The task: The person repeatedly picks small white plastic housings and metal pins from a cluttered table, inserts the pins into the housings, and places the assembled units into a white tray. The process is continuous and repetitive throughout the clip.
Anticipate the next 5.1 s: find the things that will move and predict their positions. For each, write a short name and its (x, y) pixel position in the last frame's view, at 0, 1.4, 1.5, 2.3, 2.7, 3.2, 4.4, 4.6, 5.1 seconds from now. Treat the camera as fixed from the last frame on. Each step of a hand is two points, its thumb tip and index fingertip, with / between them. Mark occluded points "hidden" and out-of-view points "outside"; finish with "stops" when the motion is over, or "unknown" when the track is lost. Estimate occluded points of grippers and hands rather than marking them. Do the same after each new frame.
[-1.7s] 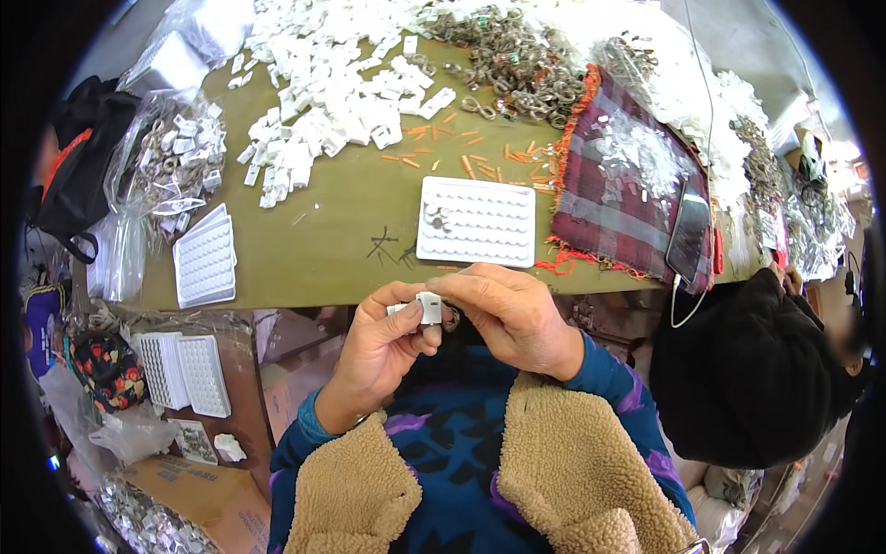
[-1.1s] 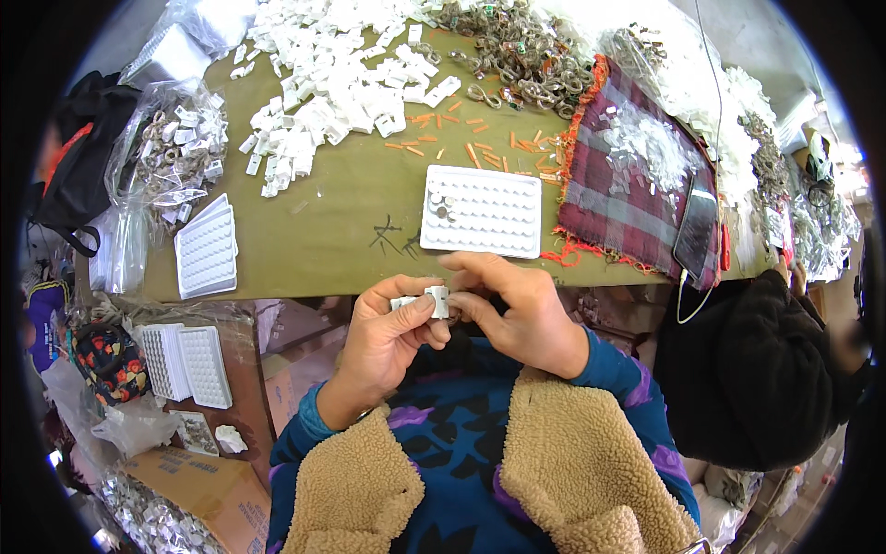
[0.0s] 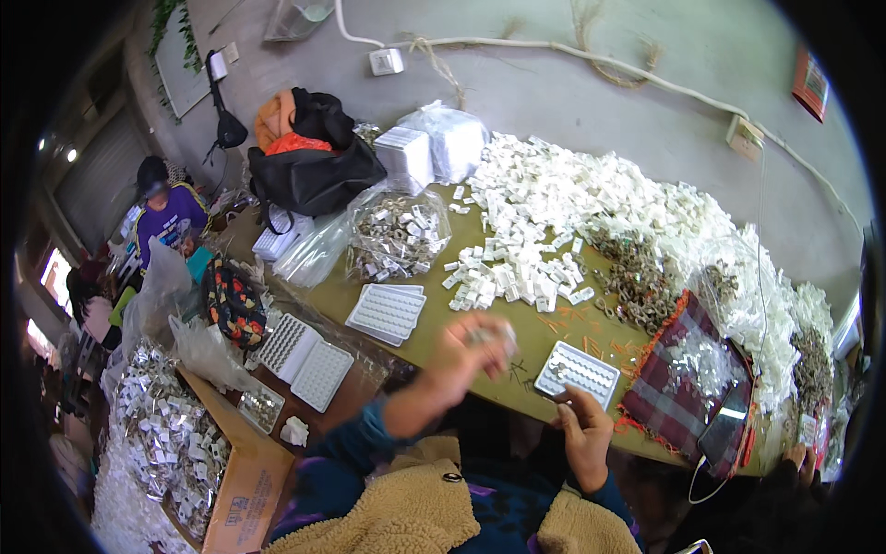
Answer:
white plastic housing with LED wire coil: (504, 341) (391, 222) (391, 222) (385, 216) (403, 206) (558, 400) (547, 427) (548, 432) (543, 420)
left hand: (503, 345)/(502, 331) (461, 248)/(460, 242) (436, 230)/(436, 226) (379, 215)/(382, 206) (403, 212)/(404, 207) (543, 408)/(557, 400) (539, 422)/(548, 419) (541, 426)/(550, 424) (533, 412)/(549, 408)
right hand: (560, 408)/(560, 397) (567, 420)/(567, 414) (568, 420)/(567, 413) (572, 417)/(571, 413) (569, 415)/(568, 408) (557, 410)/(551, 408) (672, 406)/(675, 405) (687, 400)/(691, 398) (598, 412)/(596, 409)

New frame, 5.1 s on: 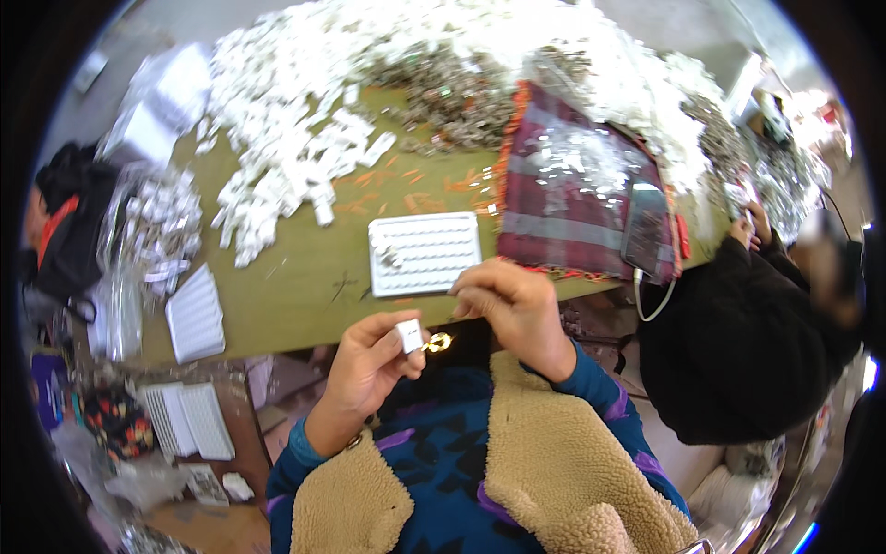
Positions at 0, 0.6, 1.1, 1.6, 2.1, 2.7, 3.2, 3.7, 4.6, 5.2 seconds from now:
white plastic housing with LED wire coil: (410, 335) (400, 332) (405, 329) (333, 327) (321, 286) (322, 293) (334, 294) (293, 297) hidden hidden
white hinged plastic housing: hidden hidden hidden hidden (341, 227) (336, 280) (351, 280) (306, 279) (325, 231) (320, 227)
white hinged plastic housing: (377, 150) (377, 150) (377, 150) (377, 150) (377, 150) (386, 122) (396, 138) (387, 140) stops
coiled wire with metal contacts: hidden hidden hidden hidden hidden hidden (426, 158) (358, 203) (349, 251) (349, 240)
tangled wire coils with metal contacts: hidden hidden hidden hidden hidden hidden hidden (396, 173) (356, 225) (361, 219)
left hand: (393, 331)/(412, 312) (387, 329)/(406, 312) (392, 325)/(411, 313) (322, 307)/(347, 308) (342, 283)/(345, 266) (342, 283)/(341, 276) (359, 287)/(355, 277) (317, 285)/(318, 272) (333, 238)/(347, 225) (336, 227)/(344, 219)
right hand: (474, 288)/(467, 287) (417, 335)/(408, 323) (422, 323)/(419, 317) (399, 175)/(393, 167) (372, 234)/(345, 212) (390, 126)/(387, 125) (410, 140)/(402, 128) (387, 171)/(367, 149) (352, 225)/(332, 211) (352, 224)/(341, 215)

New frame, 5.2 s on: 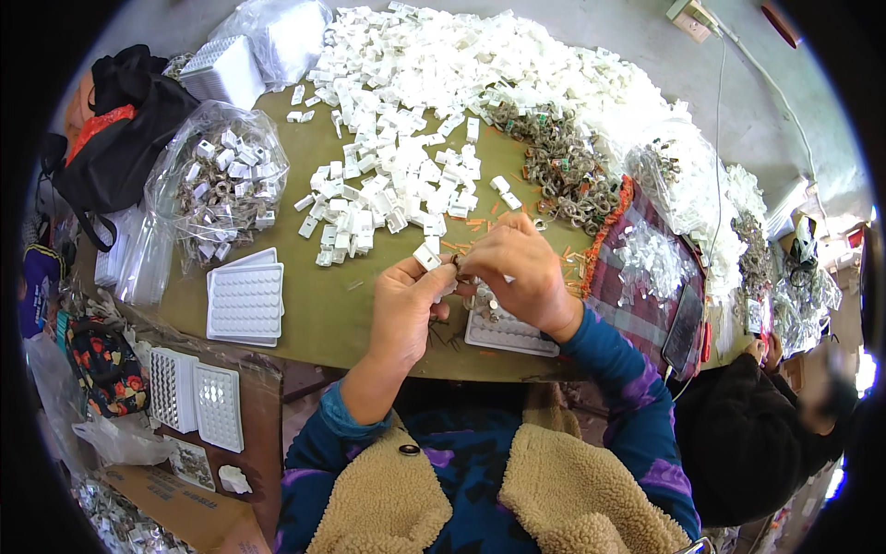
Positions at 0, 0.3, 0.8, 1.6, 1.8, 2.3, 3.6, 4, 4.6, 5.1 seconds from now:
white plastic housing with LED wire coil: hidden hidden (435, 303) (430, 313) (427, 306) (448, 341) hidden (442, 394) hidden hidden
white hinged plastic housing: (429, 259) (433, 257) (434, 264) (430, 267) (421, 263) (444, 300) (450, 387) (446, 380) (444, 365) (459, 369)
coiled wire with metal contacts: (461, 284) (478, 286) (478, 293) (468, 333) (468, 325) (490, 345) (490, 413) (493, 374) (543, 372) (469, 384)
tangled wire coils with metal contacts: (467, 262) (470, 260) (470, 275) (502, 275) (546, 220) (548, 237) stops
left hand: (449, 266)/(454, 259) (457, 268)/(460, 255) (453, 274)/(462, 262) (449, 277)/(462, 278) (439, 271)/(454, 271) (458, 306)/(472, 301) (486, 377)/(491, 369) (487, 395)/(480, 372) (480, 374)/(487, 363) (484, 394)/(482, 382)
right hand: (471, 270)/(469, 261) (476, 260)/(478, 243) (478, 270)/(477, 265) (497, 255)/(492, 242) (542, 209)/(537, 198) (501, 330)/(496, 316) (500, 383)/(485, 381) (501, 372)/(511, 359) (551, 357)/(560, 349) (485, 374)/(481, 365)

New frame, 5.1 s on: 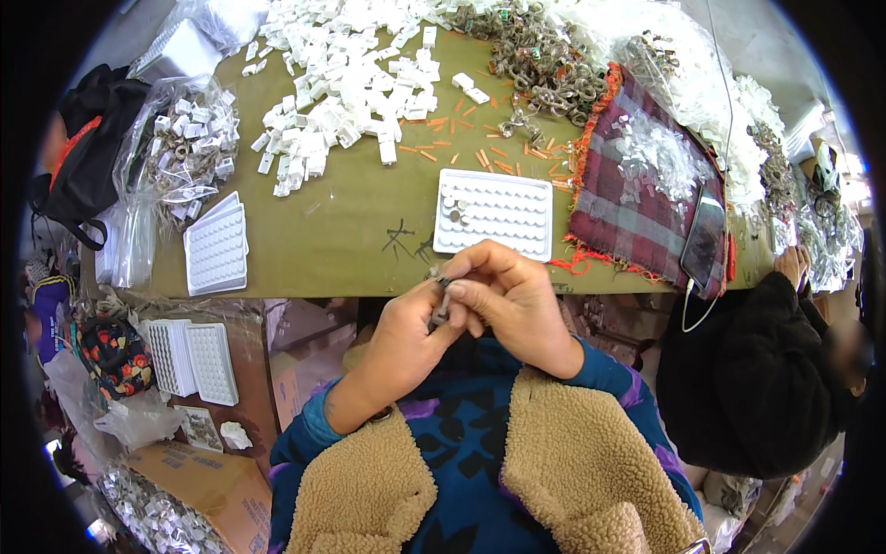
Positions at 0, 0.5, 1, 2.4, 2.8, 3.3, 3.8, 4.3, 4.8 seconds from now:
white plastic housing with LED wire coil: hidden hidden (413, 305) (395, 311) (397, 324) (401, 325) (410, 320) (417, 317) (376, 279)
white hinged plastic housing: (429, 283) (446, 286) (416, 264) (416, 293) (423, 303) (424, 302) (433, 281) (454, 286) (408, 245)
coiled wire with metal contacts: (442, 301) (483, 262) (452, 290) (453, 298) (458, 309) (461, 311) (464, 308) (447, 289) (431, 271)
left hand: (464, 313)/(464, 299) (440, 296)/(447, 289) (403, 274)/(429, 258) (439, 303)/(427, 283) (447, 312)/(431, 295) (447, 310)/(431, 296) (423, 292)/(447, 272) (449, 306)/(458, 291) (402, 259)/(416, 242)
right hand: (454, 285)/(450, 275) (485, 268)/(482, 258) (464, 285)/(460, 277) (463, 308)/(464, 298) (462, 310)/(469, 297) (462, 307)/(473, 299) (478, 299)/(478, 287) (466, 297)/(469, 288) (460, 223)/(467, 212)

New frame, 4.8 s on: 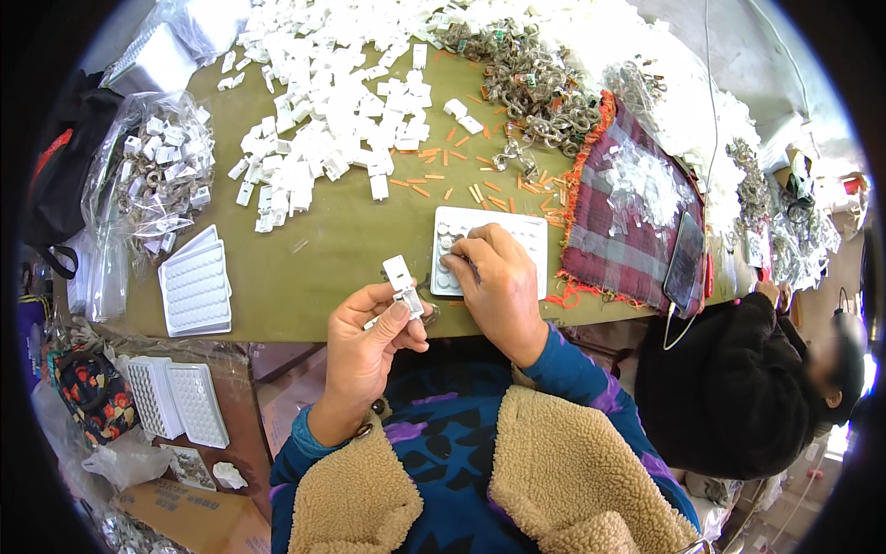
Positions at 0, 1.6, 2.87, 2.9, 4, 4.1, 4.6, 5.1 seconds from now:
white plastic housing with LED wire coil: (371, 323) hidden hidden hidden (374, 334) (377, 343) hidden hidden
white hinged plastic housing: (403, 287) (426, 312) (415, 279) (418, 281) (408, 306) (412, 321) (425, 344) (438, 338)
coiled wire with metal contacts: (428, 313) (452, 339) (439, 308) (439, 309) (435, 342) (443, 356) (456, 356) (469, 355)
left hand: (398, 302)/(410, 282) (406, 326)/(424, 312) (402, 292)/(420, 277) (405, 295)/(423, 279) (405, 324)/(411, 311) (412, 335)/(417, 325) (398, 332)/(428, 320) (421, 320)/(434, 317)
right hand: (453, 260)/(461, 250) (457, 325)/(446, 306) (455, 290)/(453, 277) (449, 296)/(447, 282) (435, 328)/(423, 305) (434, 314)/(426, 303) (432, 367)/(435, 344) (525, 322)/(539, 305)

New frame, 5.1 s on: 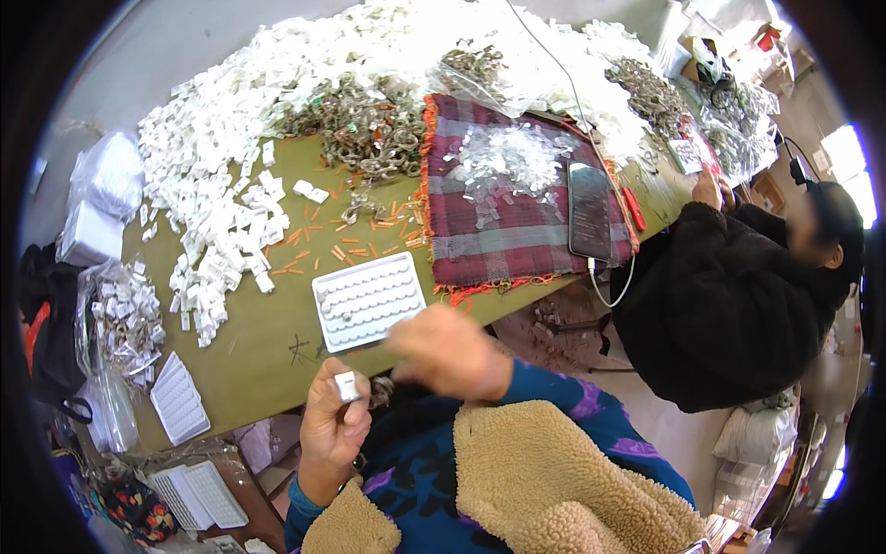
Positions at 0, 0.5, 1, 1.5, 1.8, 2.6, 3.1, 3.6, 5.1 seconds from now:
white hinged plastic housing: (346, 386) (348, 379) (346, 372) (332, 392) (340, 389) (333, 383) (312, 386) hidden hidden
white hinged plastic housing: (310, 191) (310, 191) (310, 191) (310, 191) (310, 191) (310, 191) (312, 185) (309, 363) (307, 401)
coiled wire with metal contacts: (379, 392) (380, 384) (367, 370) hidden hidden hidden hidden hidden hidden
tangled wire coils with metal contacts: (360, 209) (360, 209) (360, 209) (360, 209) (360, 209) (360, 209) (360, 209) (360, 209) (348, 401)
small clear plastic tab: hidden hidden (477, 226) (337, 385) (344, 382) hidden hidden hidden hidden
left hand: (324, 376)/(338, 370) (327, 371)/(343, 368) (327, 374)/(339, 354) (316, 394)/(326, 376) (323, 390)/(333, 372) (322, 380)/(330, 365) (297, 365)/(310, 359) (308, 368)/(314, 345) (310, 404)/(326, 385)
right hand: (411, 347)/(409, 329) (502, 215)/(498, 206) (479, 231)/(476, 231) (347, 382)/(342, 378) (351, 381)/(347, 372) (346, 373)/(340, 370) (310, 192)/(321, 179) (322, 373)/(324, 348) (352, 383)/(353, 402)

